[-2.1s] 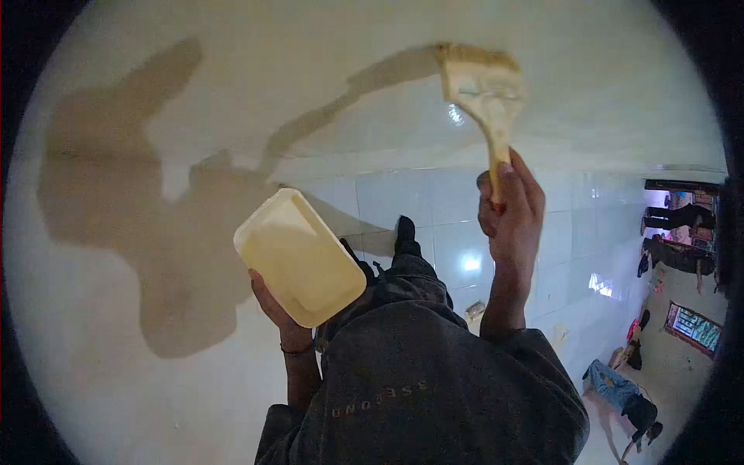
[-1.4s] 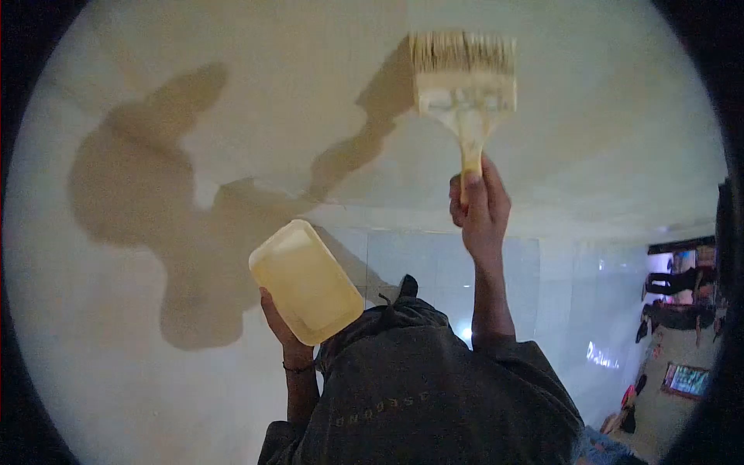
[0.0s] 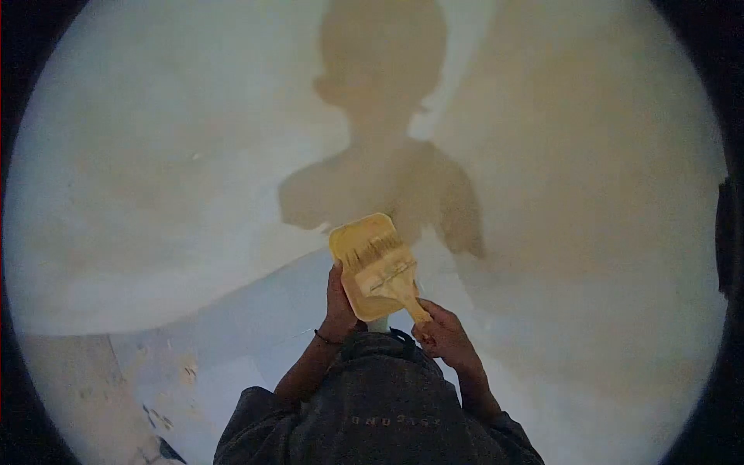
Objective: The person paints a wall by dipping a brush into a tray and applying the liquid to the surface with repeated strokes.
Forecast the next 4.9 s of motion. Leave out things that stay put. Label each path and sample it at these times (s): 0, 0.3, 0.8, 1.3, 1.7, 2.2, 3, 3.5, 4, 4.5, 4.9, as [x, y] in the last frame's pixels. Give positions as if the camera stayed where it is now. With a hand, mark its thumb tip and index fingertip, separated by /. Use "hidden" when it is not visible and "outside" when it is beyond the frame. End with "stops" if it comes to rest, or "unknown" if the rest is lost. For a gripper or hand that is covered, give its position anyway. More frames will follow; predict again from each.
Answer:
wide paint brush: [388, 278] [363, 209] [360, 202] [364, 218] [362, 211] [365, 207] [366, 205] stops
yellow plastic paint tray: [372, 267] [352, 199] [363, 209] [369, 226] [365, 220] [368, 213] [366, 210] [365, 207] [365, 207] [368, 206] [370, 211]
left hand: [338, 258]/[369, 249] [323, 199]/[350, 190] [334, 217]/[352, 206] [344, 238]/[355, 224] [344, 235]/[352, 218] [348, 234]/[352, 216] [347, 227]/[354, 208] [342, 224]/[350, 205] [342, 223]/[350, 203] [346, 222]/[355, 204] [348, 228]/[354, 212]
right hand: [420, 326]/[413, 304] [388, 232]/[386, 225] [385, 217]/[383, 213] [394, 229]/[384, 227] [396, 217]/[384, 219] [402, 207]/[387, 209] stops

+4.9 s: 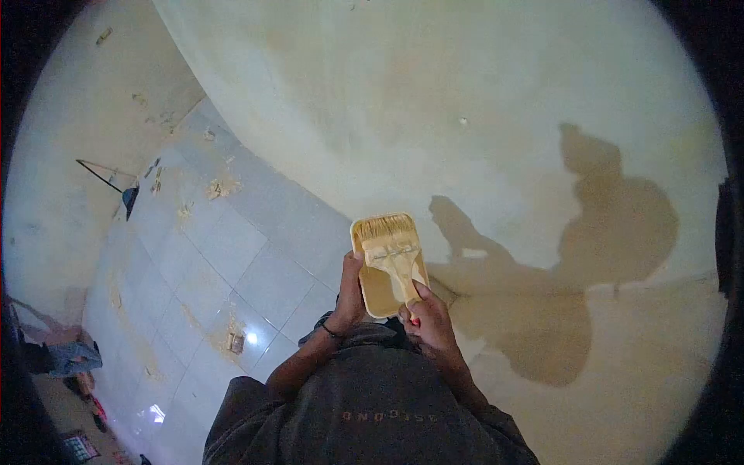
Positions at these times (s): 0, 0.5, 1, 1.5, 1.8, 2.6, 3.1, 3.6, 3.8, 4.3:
wide paint brush: [393, 253] [394, 250] [422, 245] [432, 281] [447, 279] [582, 199] [448, 259] [398, 263] [390, 278] [416, 275]
yellow plastic paint tray: [389, 266] [383, 266] [348, 284] [281, 318] [310, 310] [309, 304] [305, 306] [297, 303] stops
left hand: [352, 254]/[378, 248] [354, 251]/[380, 249] [316, 265]/[348, 266] [242, 293]/[282, 290] [282, 289]/[311, 288] [283, 284]/[309, 283] [276, 287]/[305, 284] [266, 285]/[296, 282] [261, 290]/[291, 285] [268, 289]/[297, 286]
right hand: [411, 302]/[401, 284] [407, 304]/[400, 283] [415, 306]/[414, 284] [415, 326]/[406, 315] [415, 327]/[422, 303] [511, 286]/[549, 244] [422, 302]/[416, 283] [382, 284]/[374, 285] [389, 275]/[382, 277] [410, 280]/[408, 285]

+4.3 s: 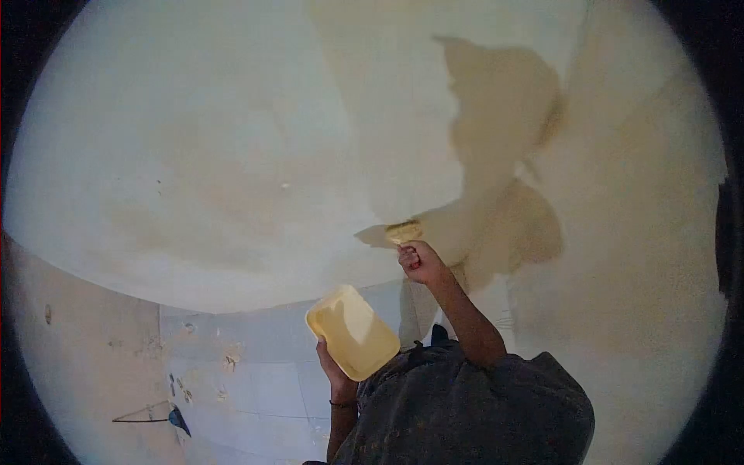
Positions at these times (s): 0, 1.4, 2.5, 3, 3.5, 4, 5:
wide paint brush: [403, 235] [362, 12] [395, 245] [407, 264] [408, 243] [458, 172] [365, 163]
yellow plastic paint tray: [352, 332] [354, 334] [354, 323] [356, 331] [351, 315] [352, 325] [313, 313]
left hand: [320, 337]/[338, 319] [318, 338]/[341, 319] [317, 330]/[332, 314] [322, 339]/[332, 325] [319, 312]/[337, 301] [318, 321]/[342, 307] [284, 312]/[303, 300]
right hand: [404, 242]/[406, 246] outside/[329, 13] [404, 268]/[397, 275] [400, 269]/[398, 273] [410, 258]/[405, 265] [475, 231]/[449, 232] [382, 203]/[368, 212]

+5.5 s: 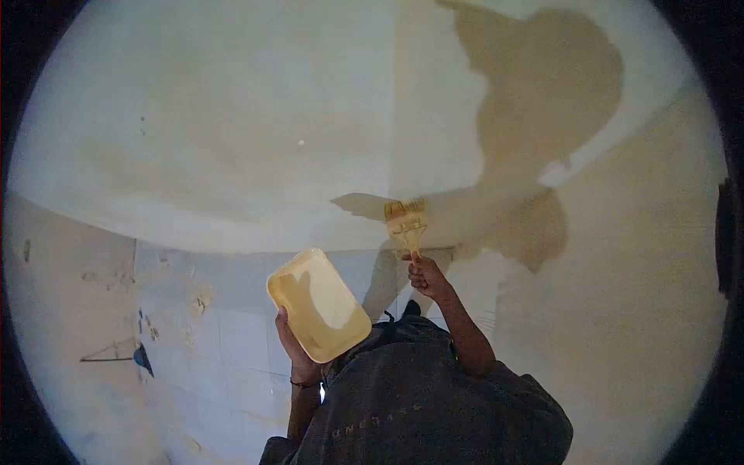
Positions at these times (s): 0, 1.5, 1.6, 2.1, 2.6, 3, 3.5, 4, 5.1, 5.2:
wide paint brush: [408, 228] [455, 182] [478, 148] [521, 45] [418, 204] [396, 231] [406, 243] [430, 236] [532, 161] [513, 178]
yellow plastic paint tray: [319, 306] [340, 310] [338, 312] [327, 320] [329, 315] [335, 306] [331, 303] [351, 317] stops
left hand: [280, 309]/[302, 286] [300, 315]/[323, 293] [298, 316]/[323, 294] [288, 325]/[310, 302] [291, 322]/[312, 299] [294, 314]/[312, 292] [291, 312]/[308, 293] [312, 320]/[332, 300] stops
right hand: [415, 253]/[404, 258] [478, 231]/[450, 236] [509, 225]/[464, 233] [538, 85]/[465, 75] [425, 239]/[411, 241] [406, 256]/[404, 263] [405, 257]/[412, 264] [432, 244]/[427, 250] [506, 208]/[498, 202] [493, 222]/[486, 216]

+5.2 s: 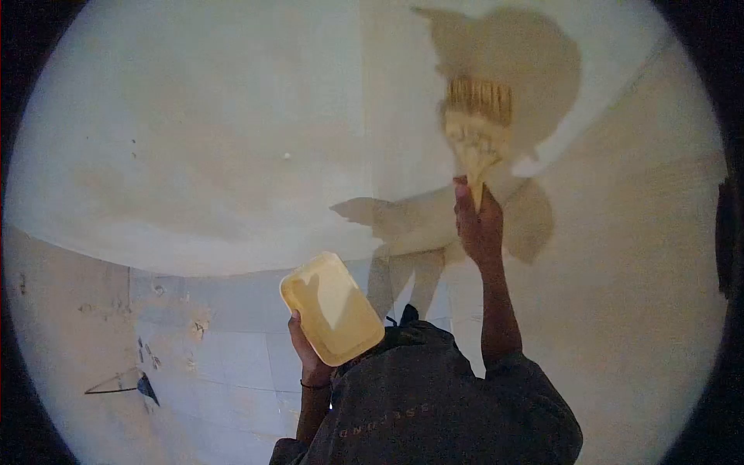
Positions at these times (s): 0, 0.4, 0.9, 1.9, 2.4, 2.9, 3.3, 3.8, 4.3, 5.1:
wide paint brush: [478, 141] [436, 193] [422, 225] [412, 229] [459, 132] [471, 43] [420, 212] [411, 257] [389, 232] outside
yellow plastic paint tray: [331, 309] [332, 308] [331, 317] [334, 311] [341, 306] [329, 308] [331, 297] [335, 283] [300, 284] [301, 280]
left hand: [292, 312]/[314, 292] [292, 313]/[313, 294] [290, 325]/[309, 305] [293, 316]/[314, 296] [299, 304]/[326, 284] [290, 311]/[313, 290] [290, 303]/[311, 283] [294, 291]/[311, 272] [259, 289]/[279, 270] [260, 277]/[289, 257]
right hand: [464, 186]/[458, 185] [430, 230]/[431, 236] [415, 253]/[417, 257] [413, 237]/[406, 243] [476, 197]/[446, 204] [476, 113]/[438, 110] [425, 241]/[416, 242] [408, 257]/[402, 263] [389, 243]/[386, 249] outside

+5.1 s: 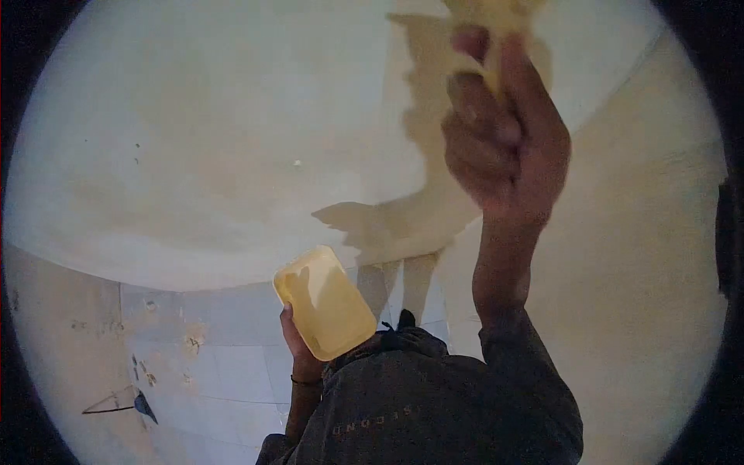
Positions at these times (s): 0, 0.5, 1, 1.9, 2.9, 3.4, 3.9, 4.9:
wide paint brush: [494, 14] [387, 183] [379, 245] [404, 226] [399, 168] [390, 244] [400, 240] [496, 51]
yellow plastic paint tray: [324, 303] [323, 304] [325, 307] [331, 302] [341, 290] [344, 282] [345, 291] [357, 282]
left hand: [284, 304]/[309, 282] [287, 308]/[306, 288] [286, 310]/[305, 294] [288, 301]/[309, 284] [301, 292]/[321, 275] [310, 285]/[322, 271] [310, 298]/[315, 283] [317, 283]/[335, 263]
right hand: [517, 41]/[448, 47] [400, 224]/[384, 234] [385, 262]/[375, 271] [417, 249]/[404, 259] [414, 200]/[400, 207] [396, 258]/[390, 266] [403, 247]/[393, 253] [515, 107]/[467, 106]

